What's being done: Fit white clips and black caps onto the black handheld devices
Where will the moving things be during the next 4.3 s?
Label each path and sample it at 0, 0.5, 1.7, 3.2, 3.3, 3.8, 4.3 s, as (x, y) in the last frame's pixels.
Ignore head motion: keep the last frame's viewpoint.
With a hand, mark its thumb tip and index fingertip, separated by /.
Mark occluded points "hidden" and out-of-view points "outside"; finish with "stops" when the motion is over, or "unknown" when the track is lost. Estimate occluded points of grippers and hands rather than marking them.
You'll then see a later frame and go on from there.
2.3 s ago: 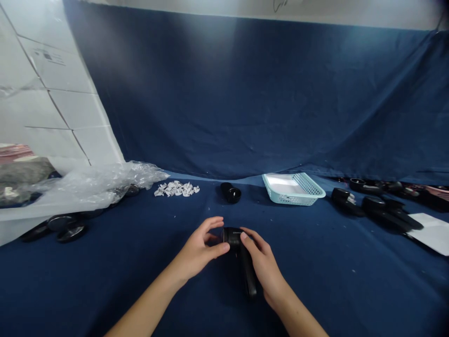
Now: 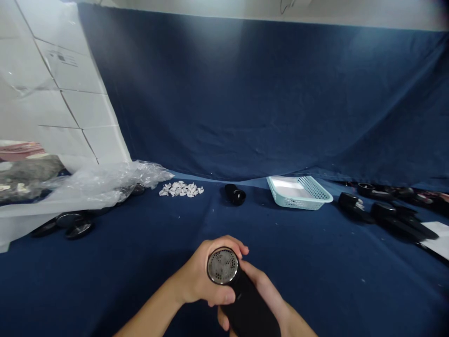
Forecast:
black handheld device with mesh cap: (243, 298) (244, 296) (235, 241) (200, 242) (199, 242) (208, 241) (225, 238)
left hand: (235, 303)/(242, 262) (231, 287)/(242, 251) (236, 250)/(237, 245) (203, 229)/(207, 231) (204, 229)/(207, 231) (210, 233)/(215, 234) (230, 246)/(226, 245)
right hand: (233, 256)/(210, 293) (234, 252)/(214, 280) (249, 238)/(254, 223) (185, 201)/(188, 194) (185, 201)/(188, 194) (182, 194)/(186, 191) (253, 207)/(262, 199)

